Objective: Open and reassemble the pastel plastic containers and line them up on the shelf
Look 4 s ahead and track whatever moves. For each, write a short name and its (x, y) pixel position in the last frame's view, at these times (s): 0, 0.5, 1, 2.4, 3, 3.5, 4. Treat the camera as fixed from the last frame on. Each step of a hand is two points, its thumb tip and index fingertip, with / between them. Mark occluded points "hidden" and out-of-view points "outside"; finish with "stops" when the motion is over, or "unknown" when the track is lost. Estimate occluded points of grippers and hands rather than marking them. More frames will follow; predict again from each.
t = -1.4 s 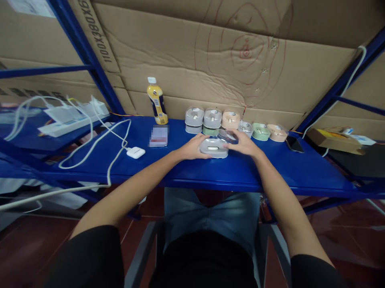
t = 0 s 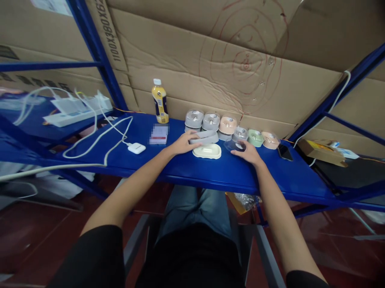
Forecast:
gray oval container with clear lid: (204, 139) (210, 149) (212, 149) (271, 132) stops
gray oval container with clear lid: (241, 134) (241, 134) (241, 134) (241, 134) (239, 136) (243, 148) (232, 155)
left hand: (202, 145)/(201, 142) (206, 156)/(208, 141) (208, 160)/(207, 135) (210, 154)/(209, 138) (210, 155)/(209, 140) (210, 156)/(209, 140) (212, 163)/(214, 141)
right hand: (230, 152)/(236, 141) (223, 151)/(226, 135) (208, 154)/(209, 140) (264, 132)/(279, 129) (239, 134)/(242, 126) (238, 143)/(245, 141) (225, 156)/(236, 147)

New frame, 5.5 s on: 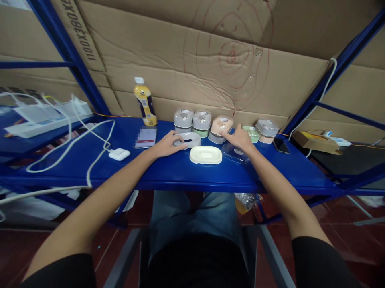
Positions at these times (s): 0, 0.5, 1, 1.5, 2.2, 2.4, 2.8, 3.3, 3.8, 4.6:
gray oval container with clear lid: (188, 141) (188, 140) (189, 141) (200, 144) (206, 150) (206, 151) (206, 151) (206, 152) (232, 151) (236, 131)
left hand: (188, 147)/(184, 144) (188, 147)/(186, 143) (188, 147)/(185, 142) (197, 151)/(196, 138) (205, 165)/(203, 137) (204, 165)/(204, 138) (204, 166)/(204, 138) (204, 166)/(204, 139) (203, 157)/(204, 143) (203, 157)/(204, 144)
right hand: (218, 133)/(234, 128) (216, 132)/(228, 126) (218, 135)/(225, 130) (233, 162)/(234, 150) (206, 162)/(203, 142) (206, 161)/(202, 141) (206, 162)/(201, 142) (208, 163)/(206, 143) (230, 160)/(237, 148) (213, 126)/(225, 118)

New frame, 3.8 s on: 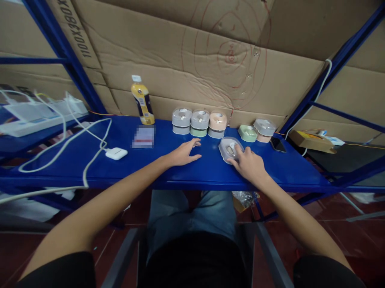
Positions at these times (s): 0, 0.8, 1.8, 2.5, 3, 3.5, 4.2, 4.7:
gray oval container with clear lid: (230, 150) (234, 131) stops
pink oval container with clear lid: (218, 121) (216, 120) (203, 150) (205, 148) (196, 140) (204, 148) (209, 151) (249, 124)
left hand: (202, 157)/(202, 142) (201, 156)/(202, 143) (200, 163)/(200, 139) (201, 154)/(203, 150) (193, 145)/(193, 140) (202, 161)/(200, 135) (201, 163)/(201, 136) (201, 156)/(199, 137)
right hand: (228, 159)/(235, 147) (211, 125)/(223, 118) (209, 165)/(202, 140) (224, 144)/(224, 133) (223, 145)/(224, 132) (202, 158)/(197, 139) (211, 165)/(207, 142) (244, 125)/(255, 121)

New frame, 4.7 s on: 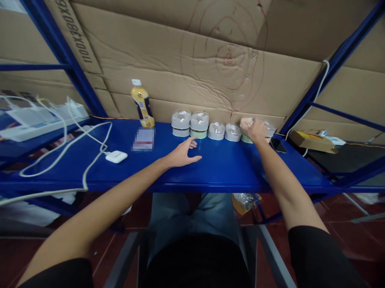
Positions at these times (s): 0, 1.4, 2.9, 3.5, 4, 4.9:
gray oval container with clear lid: (216, 131) (201, 151) (203, 150) (215, 149) (215, 133) (216, 133)
left hand: (201, 158)/(199, 139) (200, 167)/(200, 137) (203, 163)/(199, 135) (199, 154)/(197, 137) (198, 153)/(197, 139) (198, 150)/(193, 132)
right hand: (243, 126)/(254, 122) (200, 165)/(196, 144) (203, 161)/(195, 142) (214, 160)/(219, 141) (217, 131)/(220, 129) (200, 121)/(211, 114)

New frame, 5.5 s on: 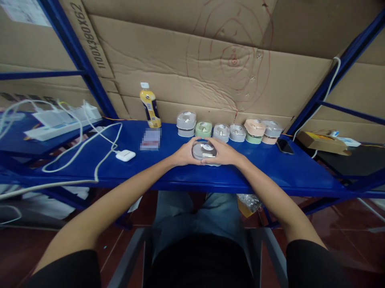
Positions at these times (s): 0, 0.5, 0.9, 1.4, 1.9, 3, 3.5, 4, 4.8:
gray oval container with clear lid: (205, 150) (207, 150) (196, 140) (205, 149) (205, 151) (237, 123) stops
green oval container with clear lid: (203, 130) (203, 130) (203, 130) (203, 130) (203, 130) (203, 130) (199, 130) (207, 148) (208, 153)
left hand: (205, 164)/(204, 138) (206, 160)/(206, 154) (195, 147)/(193, 143) (205, 164)/(202, 137) (204, 164)/(203, 141) (204, 156)/(201, 142) (204, 157)/(202, 143) (201, 147)/(195, 133) (205, 164)/(206, 139)
right hand: (203, 164)/(200, 139) (228, 142)/(229, 133) (226, 146)/(227, 136) (204, 159)/(199, 140) (205, 163)/(201, 141) (216, 133)/(226, 119) (203, 137)/(203, 124) (200, 150)/(210, 140) (210, 147)/(210, 130)

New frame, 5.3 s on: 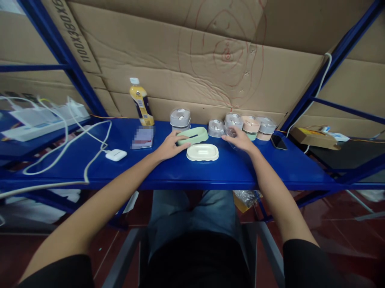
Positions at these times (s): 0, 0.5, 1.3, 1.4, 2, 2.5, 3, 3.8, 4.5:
green oval container with clear lid: (192, 137) (202, 148) (199, 149) (199, 149) (203, 150) (197, 131) (198, 128) stops
gray oval container with clear lid: (180, 118) (180, 118) (180, 118) (180, 118) (180, 118) (181, 117) (190, 116) (205, 148) (202, 145)
left hand: (191, 145)/(190, 140) (199, 155)/(197, 136) (199, 161)/(197, 133) (200, 162)/(197, 133) (195, 156)/(195, 134) (188, 121)/(169, 108) (193, 127)/(181, 107) (201, 158)/(206, 148) (199, 151)/(201, 136)
right hand: (222, 137)/(226, 128) (212, 146)/(210, 127) (197, 158)/(190, 141) (197, 158)/(191, 141) (207, 163)/(202, 141) (201, 136)/(204, 129) (199, 131)/(205, 124) (220, 136)/(222, 129) (217, 144)/(217, 129)

